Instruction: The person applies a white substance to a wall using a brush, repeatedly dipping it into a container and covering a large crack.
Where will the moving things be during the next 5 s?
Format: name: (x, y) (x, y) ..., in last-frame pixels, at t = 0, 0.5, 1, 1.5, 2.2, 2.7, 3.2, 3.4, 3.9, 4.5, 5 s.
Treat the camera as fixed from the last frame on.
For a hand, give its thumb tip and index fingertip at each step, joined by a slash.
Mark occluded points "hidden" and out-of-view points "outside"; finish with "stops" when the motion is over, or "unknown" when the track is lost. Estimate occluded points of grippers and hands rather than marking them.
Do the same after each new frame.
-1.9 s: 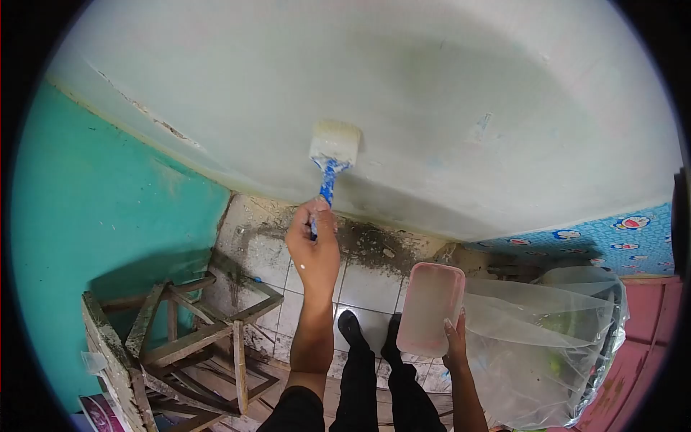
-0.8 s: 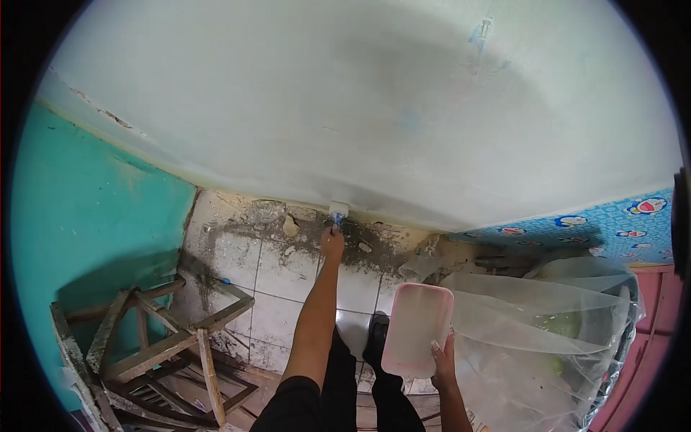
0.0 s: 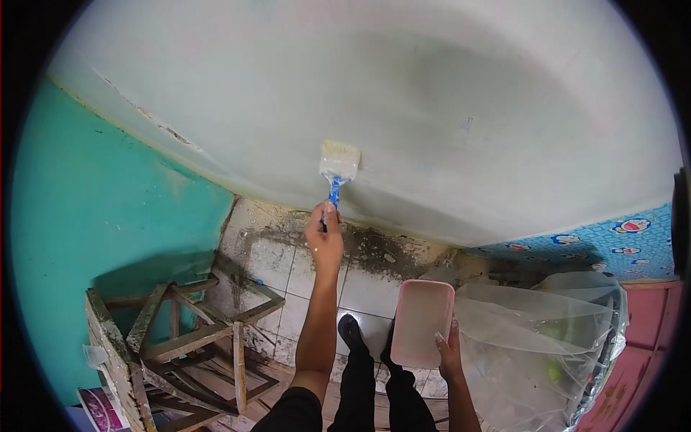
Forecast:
paintbrush with blue handle: (337, 180) (355, 230) (355, 204) (290, 159) (341, 199) hidden (313, 189) (282, 128) hidden outside hidden
pink rectangular plastic container: (422, 323) (410, 328) (412, 325) (428, 329) (417, 355) (435, 371) (444, 386) (447, 388) (481, 345) (525, 307) (490, 329)
left hand: (329, 208)/(337, 212) (352, 240)/(353, 245) (346, 218)/(355, 229) (277, 201)/(296, 201) (332, 214)/(340, 233) unknown
right hand: (434, 337)/(448, 310) (420, 339)/(435, 317) (424, 338)/(439, 312) (442, 344)/(460, 308) (434, 369)/(451, 331) (459, 390)/(479, 336) (467, 406)/(492, 352) (468, 410)/(492, 356) (513, 361)/(522, 297) (552, 325)/(557, 267) (524, 350)/(531, 281)

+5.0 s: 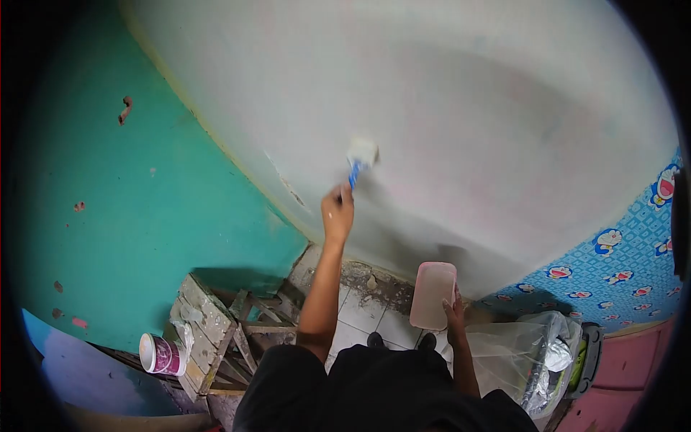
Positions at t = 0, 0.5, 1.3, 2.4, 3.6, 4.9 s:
paintbrush with blue handle: (357, 165) (339, 124) (363, 183) (395, 266) (329, 268) (327, 225)
pink rectangular plastic container: (433, 295) (429, 294) (439, 295) (429, 290) (350, 282) (380, 272)
left hand: (347, 184)/(348, 200) (326, 129)/(326, 144) (351, 191)/(349, 205) (382, 277)/(385, 280) (329, 259)/(326, 263) (311, 236)/(312, 248)
right hand: (443, 302)/(454, 284) (439, 300)/(450, 282) (450, 301)/(459, 282) (440, 297)/(447, 278) (357, 290)/(369, 275) (389, 280)/(403, 265)

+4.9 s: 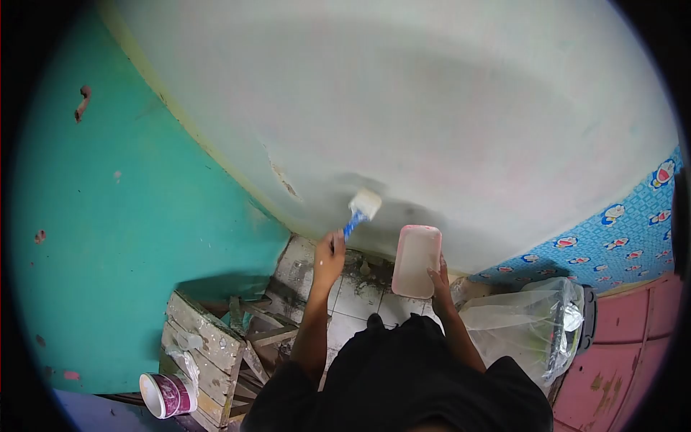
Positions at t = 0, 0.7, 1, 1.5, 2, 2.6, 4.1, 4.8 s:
paintbrush with blue handle: (357, 216) (368, 219) (363, 201) (350, 72) (358, 177) (382, 160) (420, 81) (373, 208)
pink rectangular plastic container: (417, 261) (461, 263) (448, 258) (425, 267) (440, 278) (453, 273) (458, 275) (469, 273)
left hand: (341, 232)/(341, 245) (363, 233)/(363, 237) (354, 206)/(358, 217) (326, 88)/(342, 103) (354, 200)/(357, 208) (369, 170)/(373, 189) (411, 120)/(415, 138) (364, 218)/(366, 224)
right hand: (431, 269)/(437, 250) (475, 272)/(479, 256) (463, 267)/(468, 249) (438, 275)/(444, 258) (453, 287)/(459, 271) (467, 280)/(473, 262) (471, 282)/(474, 262) (480, 282)/(488, 263)

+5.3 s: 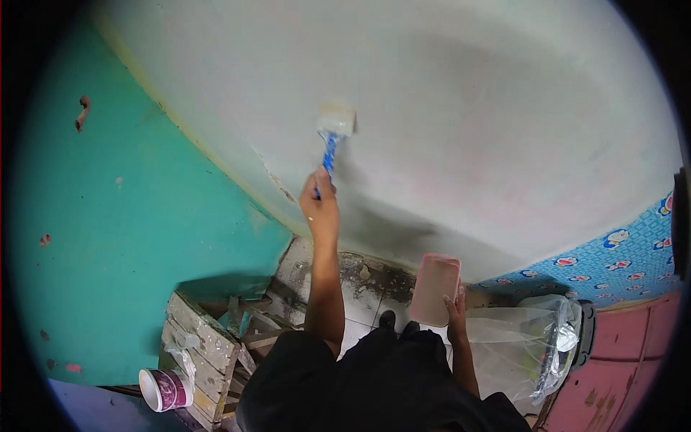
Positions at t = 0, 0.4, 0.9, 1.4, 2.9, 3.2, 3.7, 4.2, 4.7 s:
paintbrush with blue handle: (333, 138) (365, 228) (378, 197) (371, 120) (351, 224) (353, 233) (339, 194) (366, 232) (372, 227)
pink rectangular plastic container: (434, 289) (430, 292) (440, 288) (446, 289) (411, 296) stops
left hand: (322, 171)/(334, 180) (358, 241)/(360, 247) (368, 205)/(369, 220) (357, 157)/(367, 173) (347, 237)/(350, 243) (346, 246)/(348, 250) (326, 212)/(335, 217) (363, 246)/(365, 252) (366, 236)/(368, 244)
right hand: (446, 299)/(456, 280) (441, 301)/(452, 282) (450, 297)/(461, 275) (457, 297)/(466, 275) (421, 304)/(431, 284) (417, 306)/(429, 286) stops

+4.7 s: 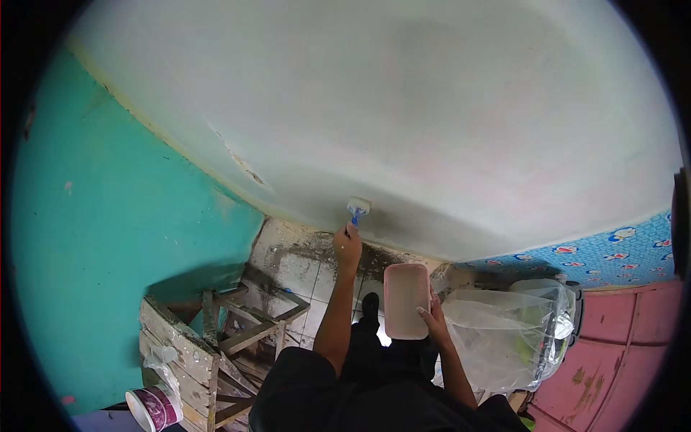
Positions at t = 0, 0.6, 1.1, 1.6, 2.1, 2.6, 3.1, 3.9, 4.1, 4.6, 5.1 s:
paintbrush with blue handle: (356, 213) (356, 218) (350, 202) (354, 220) (333, 197) (328, 207) (348, 249) (378, 263) (374, 265) (366, 286) (365, 291)
pink rectangular plastic container: (407, 300) (408, 298) (409, 296) (405, 299) (403, 290) (399, 287) (395, 273) (388, 276) (390, 278) (405, 277) (405, 275)
left hand: (350, 224)/(352, 233) (349, 236)/(350, 241) (340, 220)/(347, 231) (349, 239)/(350, 243) (322, 212)/(330, 222) (323, 225)/(327, 231) (329, 265)/(329, 261) (375, 254)/(364, 258) (366, 252)/(358, 260) (343, 292)/(345, 298) (353, 304)/(355, 304)

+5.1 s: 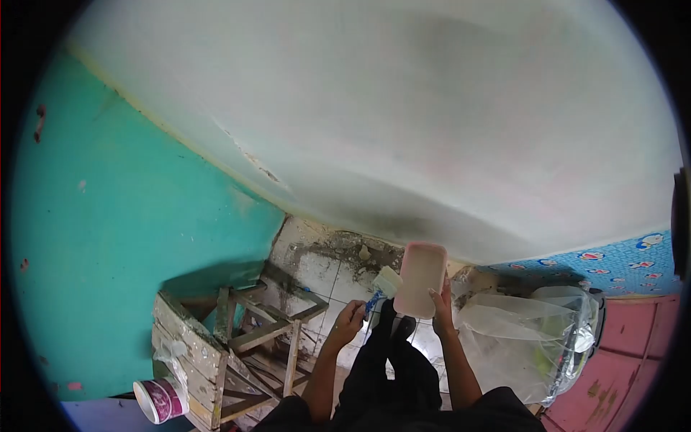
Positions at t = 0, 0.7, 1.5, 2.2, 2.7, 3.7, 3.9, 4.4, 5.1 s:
paintbrush with blue handle: (378, 295) (380, 232) (386, 240) (372, 216) (390, 247) (347, 200) (362, 220) (368, 244) (359, 220)
pink rectangular plastic container: (420, 280) (415, 294) (422, 303) (418, 303) (421, 305) (394, 307) (392, 308) (400, 309) (393, 308)
left hand: (364, 308)/(367, 308) (376, 242)/(375, 243) (383, 245)/(384, 251) (372, 231)/(375, 234) (389, 254)/(389, 257) (343, 218)/(347, 223) (360, 231)/(362, 234) (367, 249)/(366, 253) (353, 231)/(358, 238)
right hand: (431, 291)/(442, 269) (420, 305)/(431, 292) (426, 313)/(438, 302) (424, 313)/(435, 296) (424, 313)/(436, 300) (398, 319)/(413, 300) (397, 318)/(411, 300) (403, 318)/(417, 303) (398, 319)/(413, 300)

